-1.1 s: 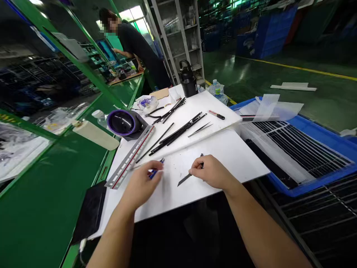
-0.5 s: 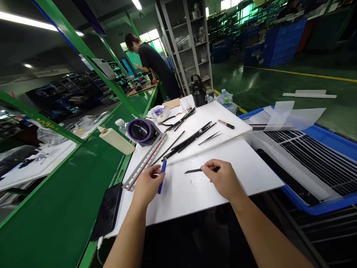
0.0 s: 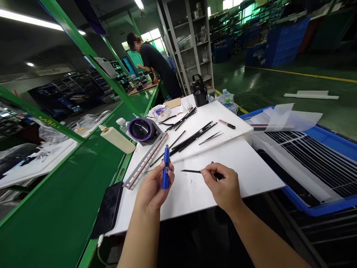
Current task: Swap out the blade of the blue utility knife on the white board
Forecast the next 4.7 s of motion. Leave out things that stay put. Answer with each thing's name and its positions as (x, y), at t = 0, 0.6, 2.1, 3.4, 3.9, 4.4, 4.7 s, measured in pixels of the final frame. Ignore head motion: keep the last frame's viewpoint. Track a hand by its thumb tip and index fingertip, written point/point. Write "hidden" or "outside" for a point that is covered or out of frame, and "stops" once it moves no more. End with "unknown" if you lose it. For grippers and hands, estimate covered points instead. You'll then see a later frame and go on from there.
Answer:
blue utility knife handle: (166, 167) (159, 174) (171, 170) (177, 170) (174, 170) stops
left hand: (165, 165)/(167, 161) (157, 170)/(155, 160) (168, 166)/(164, 164) (174, 165)/(170, 164) (171, 164)/(168, 163) stops
right hand: (203, 171)/(205, 178) (201, 174)/(203, 182) (198, 167)/(200, 174) (196, 168)/(198, 176) (195, 172)/(192, 172) (192, 175)/(191, 178) (192, 176)/(191, 179)

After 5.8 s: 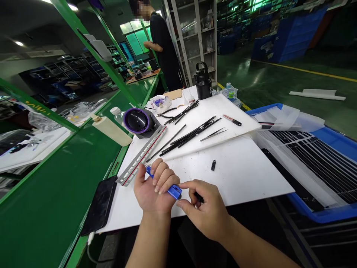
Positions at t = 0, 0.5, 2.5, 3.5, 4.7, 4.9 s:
blue utility knife handle: (164, 182) (161, 182) (167, 174) stops
clear pinkish blade case: (229, 118) (229, 118) (223, 113) (208, 178) (181, 177) (179, 180)
black blade case cap: (237, 122) (237, 122) (232, 111) (212, 173) (203, 173) (203, 170)
left hand: (144, 163)/(151, 176) (151, 167)/(151, 176) (225, 118)/(223, 122) (209, 184)/(209, 170) (172, 181)/(176, 181) (175, 182)/(178, 183)

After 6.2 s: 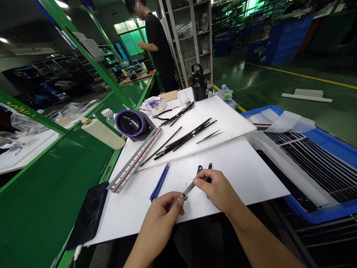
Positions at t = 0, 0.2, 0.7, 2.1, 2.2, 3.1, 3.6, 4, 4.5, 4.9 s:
clear pinkish blade case: (182, 197) (182, 197) (181, 198) (184, 197) (185, 198) (176, 206) (181, 206) (183, 204) (182, 201) (178, 204)
silver snap-off blade: (189, 189) (189, 189) (188, 189) (189, 193) (190, 193) (188, 192) (189, 200) (189, 197) (188, 194) (187, 195)
left hand: (185, 197)/(186, 207) (184, 197)/(186, 208) (183, 199)/(185, 202) (186, 192)/(189, 209) (185, 191)/(189, 209) (184, 198)/(187, 200) (181, 209)/(185, 201) (181, 207)/(184, 200) stops
right hand: (195, 179)/(197, 185) (194, 179)/(198, 186) (194, 180)/(196, 188) (193, 186)/(194, 193) (194, 185)/(196, 192) (193, 185)/(193, 186) (193, 200)/(194, 197) (194, 198)/(192, 193) (195, 192)/(192, 190) (195, 190)/(192, 188)

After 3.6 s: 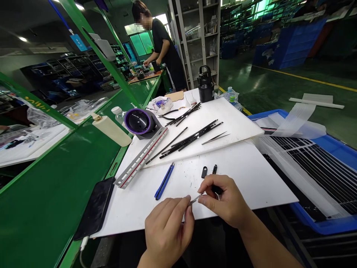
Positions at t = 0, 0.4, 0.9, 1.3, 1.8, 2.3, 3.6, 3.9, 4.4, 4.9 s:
dark blade with black slider: (217, 190) (219, 191) (221, 190) (221, 190) (215, 189) (217, 184) (211, 172) (222, 161) (232, 154) (232, 151)
clear pinkish blade case: (187, 205) (189, 203) (189, 199) (184, 202) (188, 195) (194, 188) (189, 188) (180, 193) (187, 162) (192, 143)
silver snap-off blade: (195, 199) (195, 197) (195, 193) (193, 194) (193, 190) (198, 184) hidden hidden hidden hidden
left hand: (186, 208)/(192, 200) (187, 206)/(191, 199) (186, 204)/(189, 196) (187, 205)/(189, 196) (200, 196)/(193, 174) (200, 190)/(201, 172) (194, 192)/(195, 174) (188, 190)/(184, 174) (185, 171)/(187, 165) (194, 144)/(196, 137)
right hand: (199, 199)/(201, 197) (201, 197)/(199, 193) (202, 192)/(199, 189) (202, 190)/(199, 188) (202, 187)/(196, 185) (205, 183)/(199, 183) (223, 168)/(223, 168) (236, 161)/(234, 160) (246, 155)/(244, 156) (248, 152)/(245, 154)

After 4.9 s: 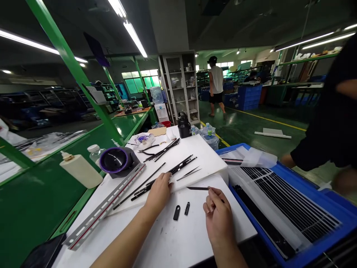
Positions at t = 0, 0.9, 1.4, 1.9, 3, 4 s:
dark blade with black slider: (200, 188) (194, 190) (194, 191) (193, 191) (177, 207) (183, 205)
black blade case cap: (177, 213) (177, 213) (175, 210) (176, 212) (169, 217) (138, 218)
left hand: (170, 182)/(173, 175) (158, 218)/(156, 235) (175, 212)/(176, 208) (179, 211)/(181, 205) (155, 232)/(157, 223) (137, 218)/(141, 206)
right hand: (211, 188)/(210, 191) (206, 190)/(206, 192) (205, 192)/(205, 192) (204, 191)/(204, 193) (190, 204)/(190, 204) (195, 202)/(195, 202)

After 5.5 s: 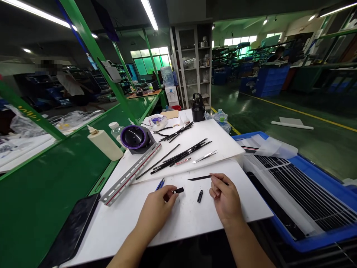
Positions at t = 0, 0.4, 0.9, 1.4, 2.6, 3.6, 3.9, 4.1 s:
dark blade with black slider: (201, 178) (199, 182) (205, 194) (195, 202) (200, 196) (185, 214) stops
silver snap-off blade: hidden hidden (189, 197) (173, 199) (154, 227) (171, 220) (175, 223) (175, 223)
left hand: (176, 193)/(177, 191) (174, 192)/(176, 183) (189, 196)/(190, 195) (177, 200)/(173, 209) (161, 223)/(159, 233) (172, 223)/(169, 232) (176, 228)/(174, 236) (175, 227)/(174, 237)
right hand: (212, 177)/(212, 177) (210, 178)/(209, 179) (194, 195)/(194, 197) (195, 212)/(190, 197) (198, 197)/(201, 200) (187, 203)/(183, 200) (186, 204)/(183, 201) (186, 206)/(183, 202)

